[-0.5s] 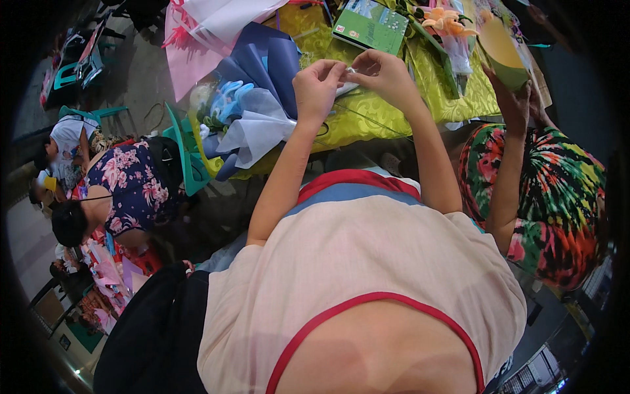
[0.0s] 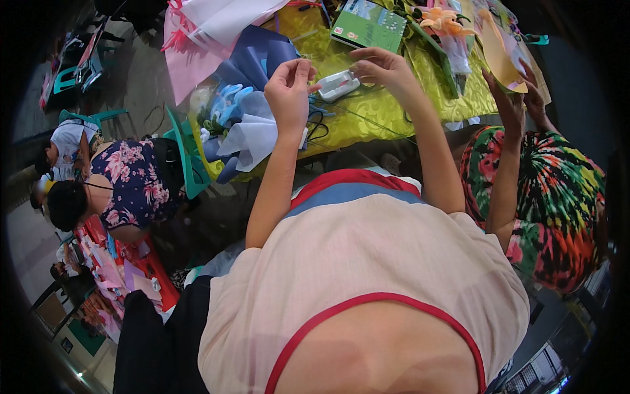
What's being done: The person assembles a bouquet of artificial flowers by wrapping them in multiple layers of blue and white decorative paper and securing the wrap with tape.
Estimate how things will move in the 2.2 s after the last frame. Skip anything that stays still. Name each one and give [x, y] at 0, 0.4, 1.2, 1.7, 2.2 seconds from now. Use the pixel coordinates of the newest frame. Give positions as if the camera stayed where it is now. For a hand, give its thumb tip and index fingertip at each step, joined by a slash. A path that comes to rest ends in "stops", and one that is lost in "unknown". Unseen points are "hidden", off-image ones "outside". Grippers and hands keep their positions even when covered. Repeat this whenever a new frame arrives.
small piece of clear tape: [311, 67] [323, 69] [333, 67] [334, 70] [312, 80]
left hand: [305, 62]/[310, 63] [316, 62]/[321, 65] [313, 65]/[325, 64] [318, 76]/[332, 68] [302, 82]/[305, 75]
right hand: [361, 63]/[353, 55] [347, 67]/[333, 66] [341, 69]/[343, 64] [340, 82]/[340, 68] [325, 98]/[324, 75]

